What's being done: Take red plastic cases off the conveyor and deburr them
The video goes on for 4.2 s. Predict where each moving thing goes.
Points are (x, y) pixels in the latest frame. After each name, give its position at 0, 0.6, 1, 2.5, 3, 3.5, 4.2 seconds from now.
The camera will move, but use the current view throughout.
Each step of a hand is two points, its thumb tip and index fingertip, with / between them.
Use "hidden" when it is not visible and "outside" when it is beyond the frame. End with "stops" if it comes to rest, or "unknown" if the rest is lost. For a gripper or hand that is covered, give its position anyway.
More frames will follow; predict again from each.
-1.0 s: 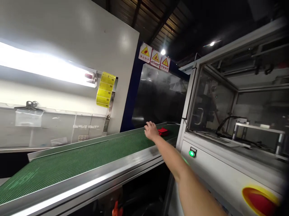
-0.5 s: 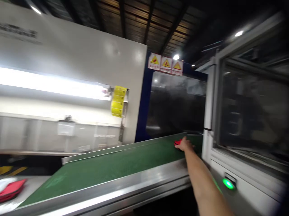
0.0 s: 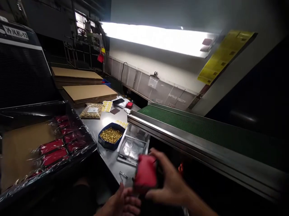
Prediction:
red and black plastic case: (146, 174) (94, 183) (97, 197) (98, 211) (97, 209) (95, 206) (98, 214)
beige deburring knife: hidden (142, 179) (111, 203) (118, 212) (139, 201) (137, 174) (129, 175)
left hand: (121, 180)/(137, 195) (87, 168)/(106, 172) (93, 176)/(108, 172) (98, 183)/(114, 190) (96, 182)/(112, 191) (93, 181)/(111, 191) outside/(109, 195)
right hand: (154, 190)/(157, 149) (141, 175)/(144, 179) (106, 205)/(114, 199) (111, 211)/(120, 198) (133, 193)/(137, 191) (137, 172)/(145, 169) outside/(114, 193)

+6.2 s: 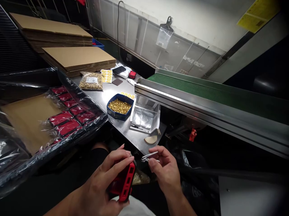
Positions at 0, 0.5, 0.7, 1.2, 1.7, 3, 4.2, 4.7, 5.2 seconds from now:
red and black plastic case: (123, 182) (124, 186) (123, 188) (124, 191) (126, 190) (126, 185) (110, 193) (114, 185) (114, 185)
metal nail clipper: (149, 157) (149, 169) (149, 171) (151, 173) (148, 175) (157, 157) (144, 161) (116, 171) (112, 171)
left hand: (123, 193)/(132, 159) (120, 199)/(133, 164) (119, 200)/(134, 166) (117, 200)/(137, 168) (117, 198)/(139, 168) (119, 195)/(137, 164) (118, 164)/(126, 173) (111, 155)/(124, 160) (109, 155)/(123, 159)
right hand: (150, 160)/(150, 150) (149, 176)/(150, 164) (149, 176)/(149, 166) (152, 179)/(152, 167) (150, 186)/(150, 172) (156, 160)/(158, 150) (143, 164)/(144, 158) (117, 176)/(117, 171) (114, 177)/(114, 173)

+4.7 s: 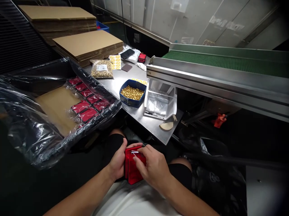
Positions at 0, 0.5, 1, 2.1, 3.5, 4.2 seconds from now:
red and black plastic case: (134, 166) (134, 166) (135, 166) (138, 173) (149, 161) (153, 154)
metal nail clipper: (135, 153) (132, 153) (133, 153) (136, 153) (161, 142) (169, 138)
left hand: (129, 139)/(142, 144) (127, 139)/(141, 143) (128, 138)/(141, 143) (133, 139)/(142, 152) (154, 166)/(143, 143) (144, 157)/(143, 145)
right hand: (137, 157)/(136, 154) (134, 158)/(133, 155) (135, 158)/(135, 155) (143, 156)/(137, 150) (167, 139)/(158, 143) (175, 137)/(166, 142)

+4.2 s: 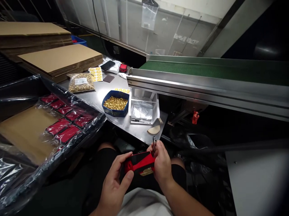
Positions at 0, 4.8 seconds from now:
metal nail clipper: (154, 143) (135, 131)
right hand: (159, 141)/(152, 147) (115, 137)/(120, 140)

